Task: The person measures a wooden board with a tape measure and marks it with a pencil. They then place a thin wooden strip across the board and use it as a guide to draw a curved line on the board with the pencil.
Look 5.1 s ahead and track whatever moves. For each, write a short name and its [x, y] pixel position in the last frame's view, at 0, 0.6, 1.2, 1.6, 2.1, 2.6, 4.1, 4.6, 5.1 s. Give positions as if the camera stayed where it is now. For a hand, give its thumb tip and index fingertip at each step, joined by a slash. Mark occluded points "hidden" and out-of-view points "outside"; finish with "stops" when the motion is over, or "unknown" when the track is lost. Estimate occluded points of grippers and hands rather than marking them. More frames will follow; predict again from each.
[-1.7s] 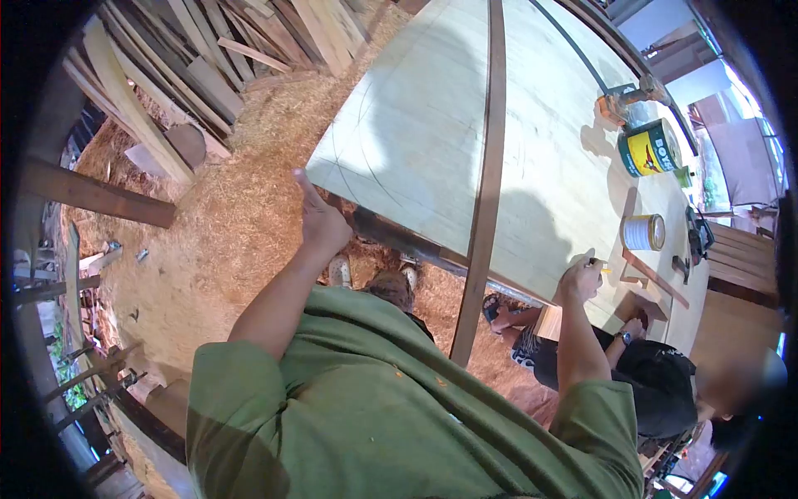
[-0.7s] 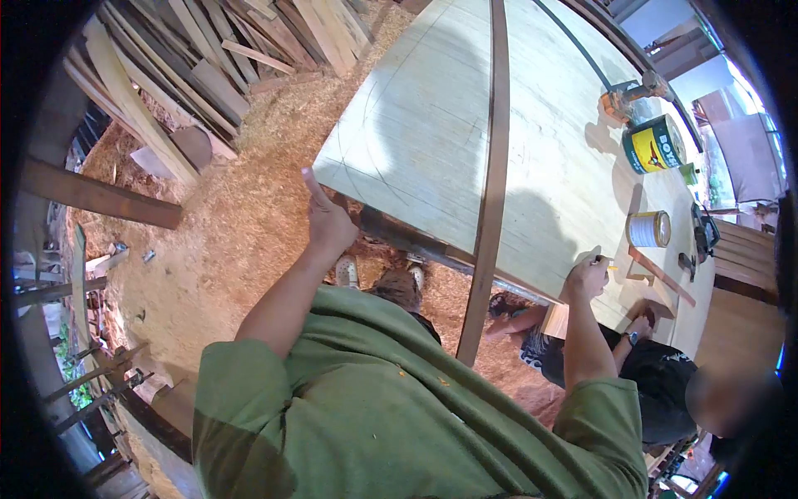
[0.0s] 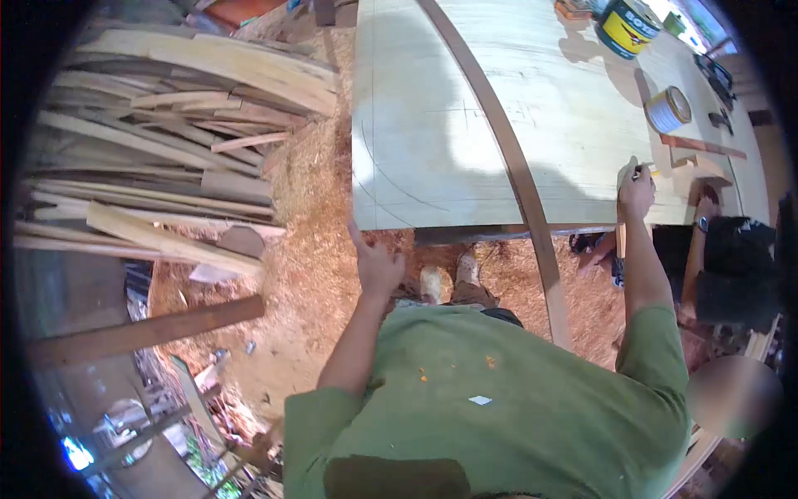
yellow pencil: [650, 173] [513, 254] [504, 270] [422, 291] [386, 262] [406, 224] [422, 216] stops
left hand: [395, 255]/[380, 237] [307, 296]/[305, 301] [312, 106]/[313, 109] [433, 9]/outside [504, 23]/[481, 12] [529, 27]/[509, 16] [522, 22]/[503, 5] stops
right hand: [632, 163]/[638, 168] [491, 260]/[514, 242] [517, 273]/[500, 262] [437, 278]/[439, 275] [396, 272]/[400, 254] [411, 216]/[419, 224] [428, 206]/[429, 212] stops

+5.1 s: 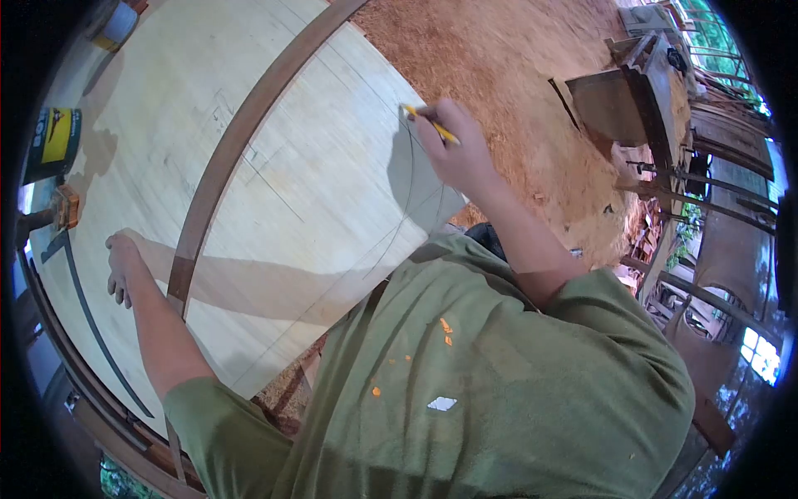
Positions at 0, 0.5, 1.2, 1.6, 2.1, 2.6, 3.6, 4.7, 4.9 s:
yellow pencil: [431, 125] [427, 114] [438, 139] [442, 155] [439, 157] [440, 152] [464, 151] [445, 152] [451, 152]
right hand: [417, 123]/[423, 121] [419, 112]/[420, 108] [429, 138]/[433, 136] [429, 151]/[432, 146] [427, 155]/[431, 150] [423, 148]/[427, 144] [447, 149]/[440, 139] [424, 148]/[429, 147] [429, 145]/[431, 146]

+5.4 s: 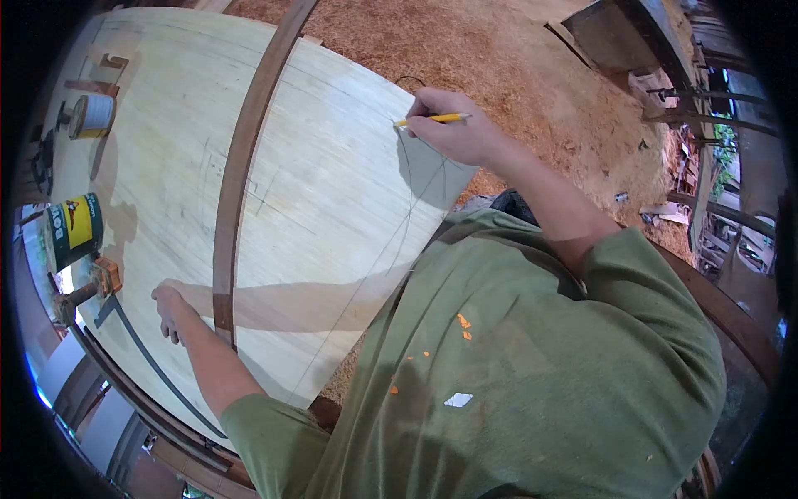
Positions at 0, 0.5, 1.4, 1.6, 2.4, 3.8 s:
yellow pencil: [434, 120] [427, 112] [441, 130] [446, 139] [432, 129] [432, 126]
right hand: [413, 123]/[416, 125] [408, 122]/[411, 124] [416, 137]/[418, 138] [422, 146]/[424, 144] [411, 138]/[415, 132] [412, 130]/[412, 125]

